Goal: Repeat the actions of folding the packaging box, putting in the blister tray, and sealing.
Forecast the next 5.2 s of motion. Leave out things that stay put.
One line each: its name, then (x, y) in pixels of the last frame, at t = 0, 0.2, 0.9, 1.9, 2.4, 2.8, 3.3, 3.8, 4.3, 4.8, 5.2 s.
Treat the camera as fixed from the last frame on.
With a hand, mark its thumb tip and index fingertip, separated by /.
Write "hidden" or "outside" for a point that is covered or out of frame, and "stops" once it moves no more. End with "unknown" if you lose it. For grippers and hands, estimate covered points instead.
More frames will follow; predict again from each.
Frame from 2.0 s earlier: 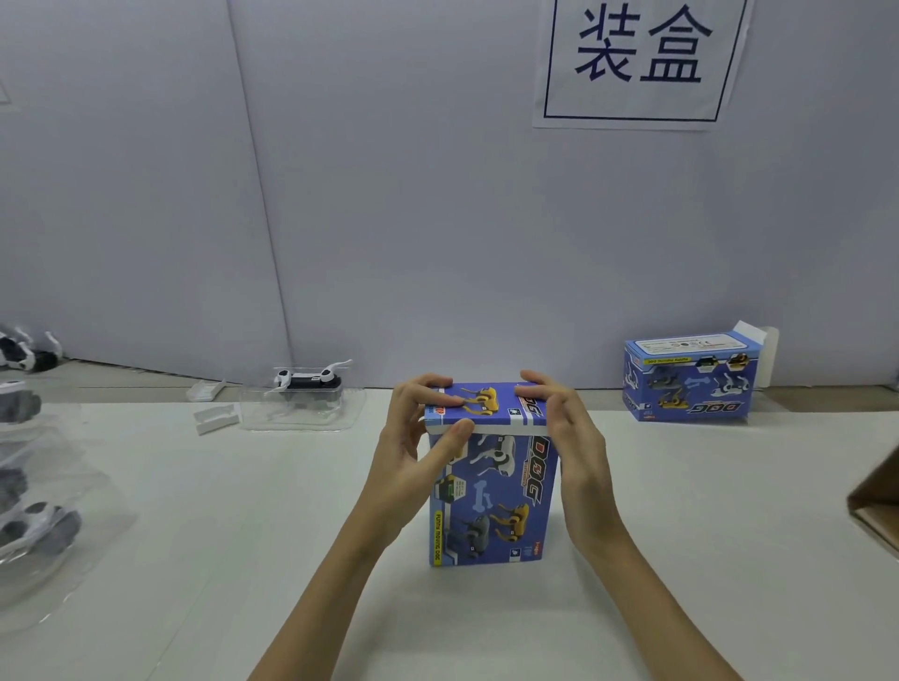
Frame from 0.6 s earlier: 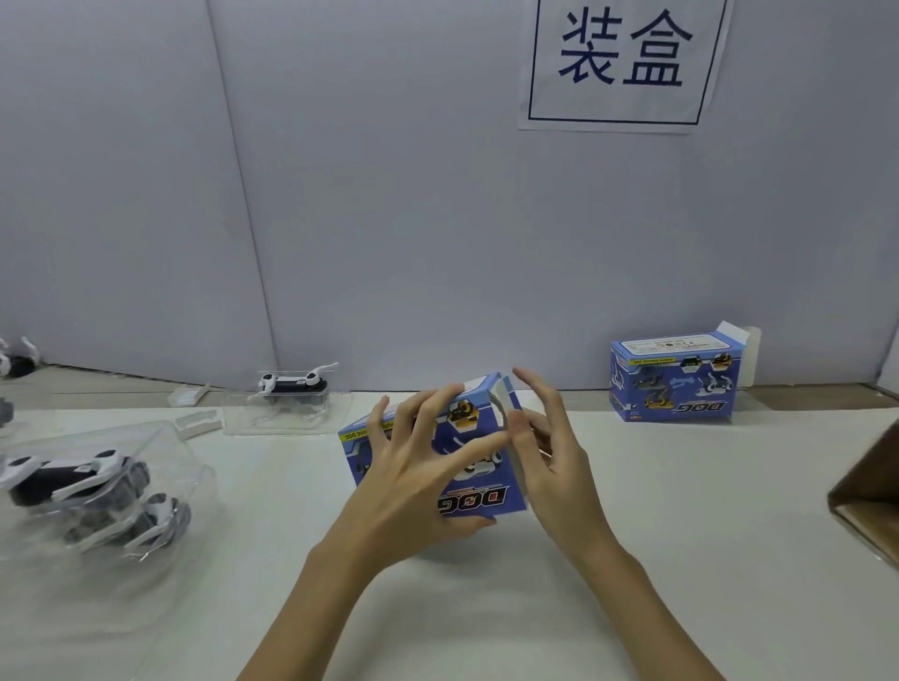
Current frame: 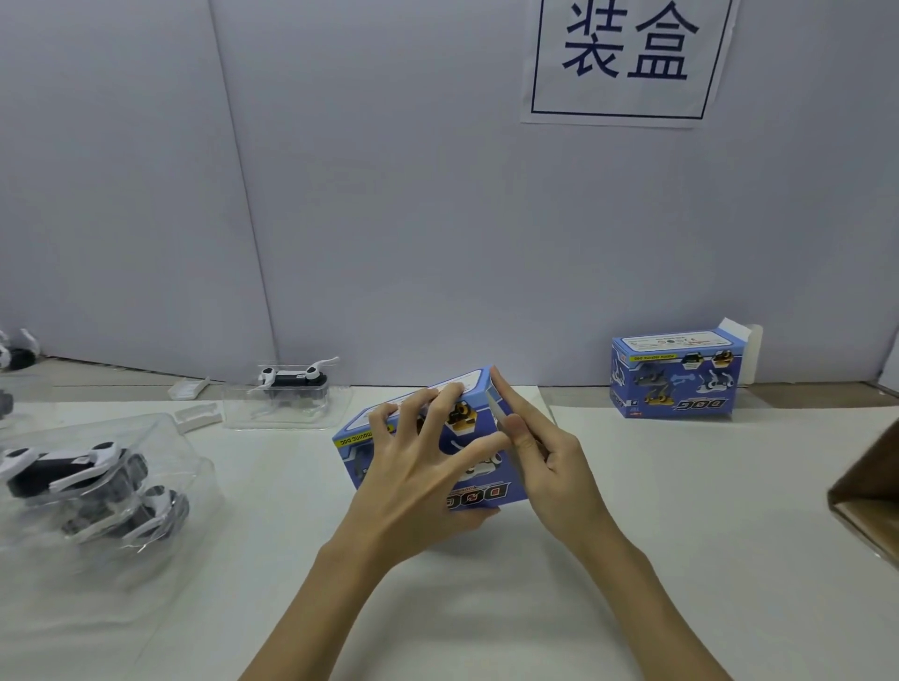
blue DOG toy box: (433, 447) (434, 445) (444, 441) (439, 448) (435, 448) (435, 447) (421, 453) (420, 454) (483, 445) (433, 434) (467, 442)
left hand: (498, 502)/(494, 429) (495, 498)/(493, 427) (527, 464)/(470, 373) (505, 458)/(468, 394) (511, 453)/(470, 390) (497, 445)/(438, 355) (485, 442)/(426, 364) (478, 439)/(416, 366) (478, 484)/(455, 406) (363, 387)/(393, 407) (432, 432)/(431, 412)
right hand: (509, 418)/(495, 372) (508, 417)/(493, 371) (529, 408)/(509, 371) (496, 419)/(486, 369) (505, 413)/(486, 370) (481, 429)/(503, 374) (478, 417)/(489, 399) (472, 417)/(468, 389) (535, 401)/(537, 380) (465, 446)/(511, 375) (526, 414)/(515, 422)

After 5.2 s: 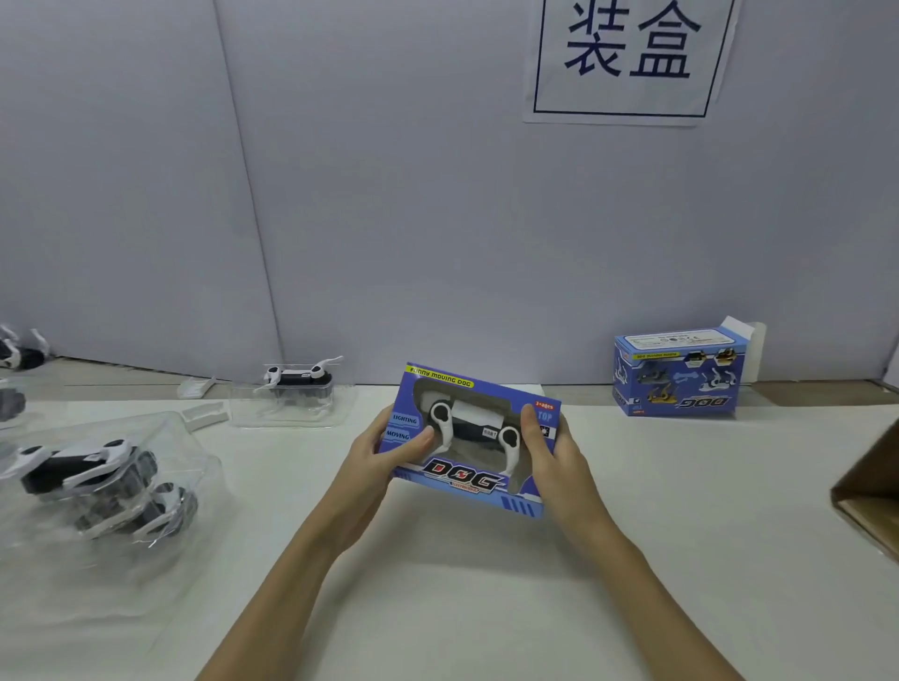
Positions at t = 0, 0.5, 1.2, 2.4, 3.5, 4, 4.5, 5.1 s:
blue DOG toy box: (471, 440) (463, 433) (625, 323) hidden hidden hidden hidden hidden
blue DOG toy box: (681, 374) (681, 374) (681, 374) (683, 367) (446, 452) (476, 468) (480, 490) (489, 487)
left hand: (436, 429)/(435, 410) (417, 420)/(411, 411) (360, 398)/(394, 406) (460, 473)/(459, 462) (430, 427)/(439, 418) (460, 452)/(443, 380) (450, 421)/(438, 399) (415, 413)/(450, 428)
right hand: (529, 412)/(518, 420) (531, 403)/(520, 409) (683, 354)/(654, 375) (625, 371)/(643, 330) (542, 411)/(518, 419) (515, 413)/(528, 373) (512, 413)/(508, 405) (536, 404)/(526, 407)

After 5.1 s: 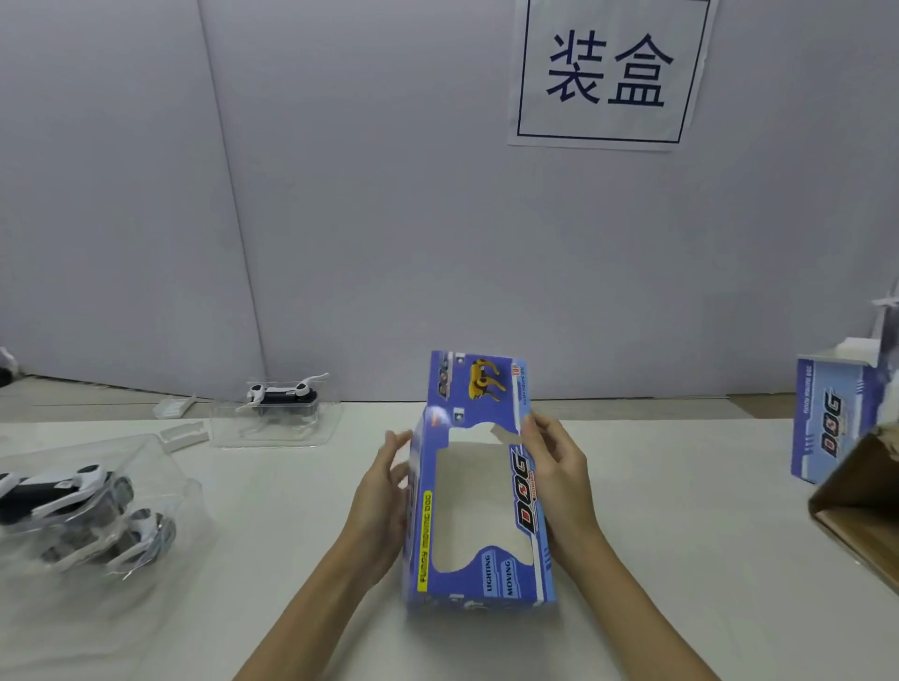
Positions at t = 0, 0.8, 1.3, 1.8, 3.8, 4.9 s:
blue DOG toy box: (478, 506) (463, 484) (453, 500) (457, 496) (370, 457) (344, 452)
clear blister tray with toy robot dog: (53, 498) (53, 498) (53, 498) (53, 498) (404, 369) (476, 466)
left hand: (403, 432)/(438, 446) (414, 414)/(404, 411) (445, 431)/(412, 423) (456, 445)/(420, 405) (432, 498)/(451, 476) (383, 443)/(386, 390)
right hand: (523, 421)/(514, 425) (493, 432)/(496, 381) (479, 435)/(482, 406) (490, 434)/(491, 404) (435, 371)/(440, 368) (505, 489)/(485, 474)

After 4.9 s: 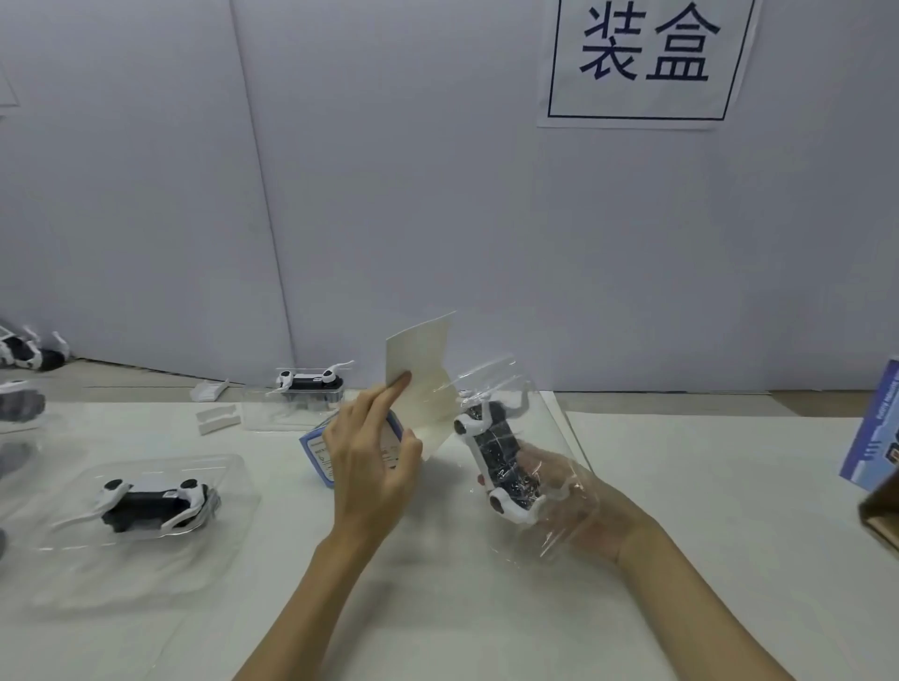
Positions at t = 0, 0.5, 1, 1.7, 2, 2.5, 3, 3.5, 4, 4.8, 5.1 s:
blue DOG toy box: (368, 438) (379, 431) (396, 416) (403, 428) (409, 424) (421, 429) (427, 443) (429, 447) (422, 443) (460, 438) (489, 443)
clear blister tray with toy robot dog: (500, 456) (509, 443) (515, 446) (522, 452) (528, 452) (531, 460) (521, 473) (515, 475) (500, 460) (490, 447) (501, 436)
left hand: (407, 430)/(409, 377) (415, 443)/(424, 382) (434, 460)/(453, 402) (446, 461)/(453, 407) (449, 461)/(456, 406) (461, 477)/(481, 455) (483, 472)/(491, 445) (491, 479)/(502, 451) (536, 504)/(497, 437) (457, 456)/(489, 409) (507, 462)/(495, 396)
right hand: (530, 481)/(509, 465) (515, 446)/(528, 391) (520, 457)/(525, 399) (523, 457)/(524, 401) (532, 456)/(530, 401) (547, 468)/(530, 419) (544, 462)/(534, 423) (539, 464)/(513, 443) (558, 459)/(556, 423) (520, 436)/(526, 434) (539, 415)/(549, 415)

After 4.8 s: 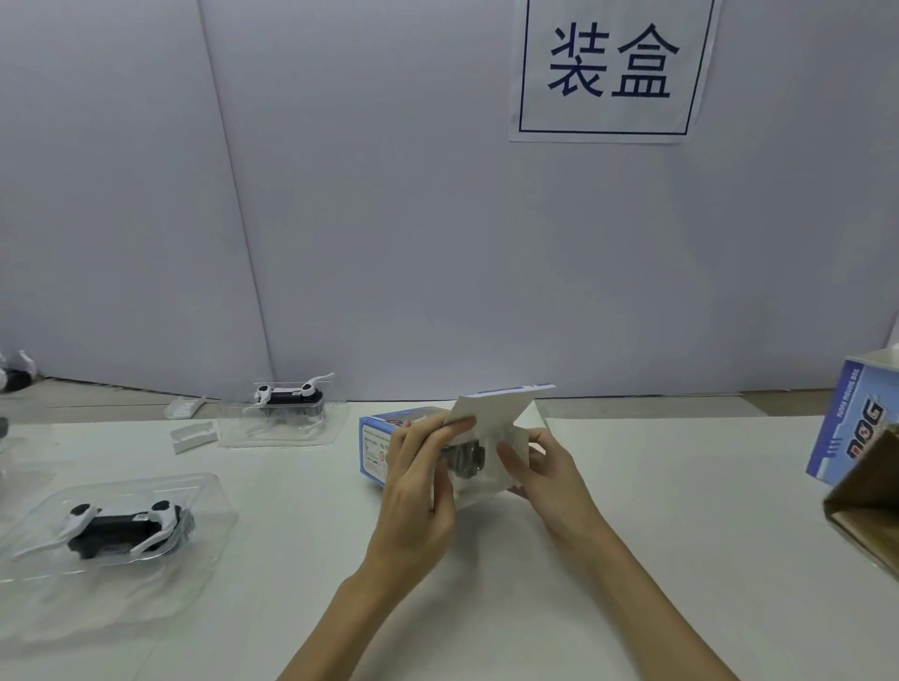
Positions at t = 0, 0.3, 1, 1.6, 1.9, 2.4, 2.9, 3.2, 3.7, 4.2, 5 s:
blue DOG toy box: (438, 449) (465, 454) (477, 495) (476, 499) (475, 500) (476, 498) (480, 492) (481, 490) (437, 441) (413, 458) (410, 460)
clear blister tray with toy robot dog: (465, 458) (475, 447) (463, 417) (468, 422) (470, 422) (475, 423) hidden hidden hidden hidden hidden
left hand: (435, 468)/(465, 420) (482, 472)/(470, 407) (446, 435)/(431, 384) (453, 435)/(446, 426) (455, 423)/(443, 428) (448, 419)/(454, 416) (462, 435)/(438, 392) (451, 427)/(448, 412) (506, 471)/(431, 374) (481, 512)/(473, 425) (481, 503)/(469, 430)
right hand: (498, 445)/(504, 443) (516, 424)/(525, 424) (518, 407)/(502, 393) (528, 416)/(509, 409) (530, 413)/(496, 417) (530, 411)/(492, 400) (541, 413)/(507, 395) (558, 415)/(507, 402) (507, 416)/(515, 398) (487, 428)/(485, 382) (485, 428)/(466, 384)

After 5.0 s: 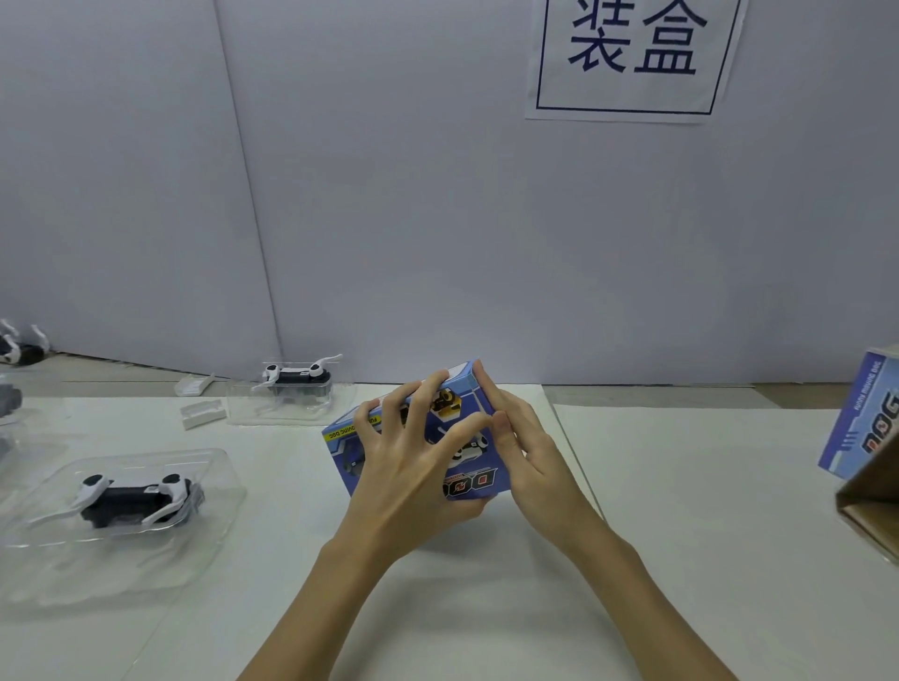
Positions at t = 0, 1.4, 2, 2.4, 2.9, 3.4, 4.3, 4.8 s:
blue DOG toy box: (419, 440) (416, 451) (407, 455) (411, 447) (408, 449) (442, 428) (473, 428) (457, 434)
left hand: (489, 485)/(479, 411) (503, 447)/(458, 383) (490, 440)/(439, 373) (488, 455)/(441, 361) (481, 445)/(432, 373) (486, 465)/(438, 372) (421, 412)/(416, 388) (433, 423)/(420, 399)
right hand: (495, 410)/(477, 365) (508, 402)/(476, 369) (460, 428)/(454, 374) (464, 430)/(479, 397) (468, 426)/(478, 397) (501, 413)/(508, 390) (518, 399)/(543, 385) (526, 396)/(519, 409)

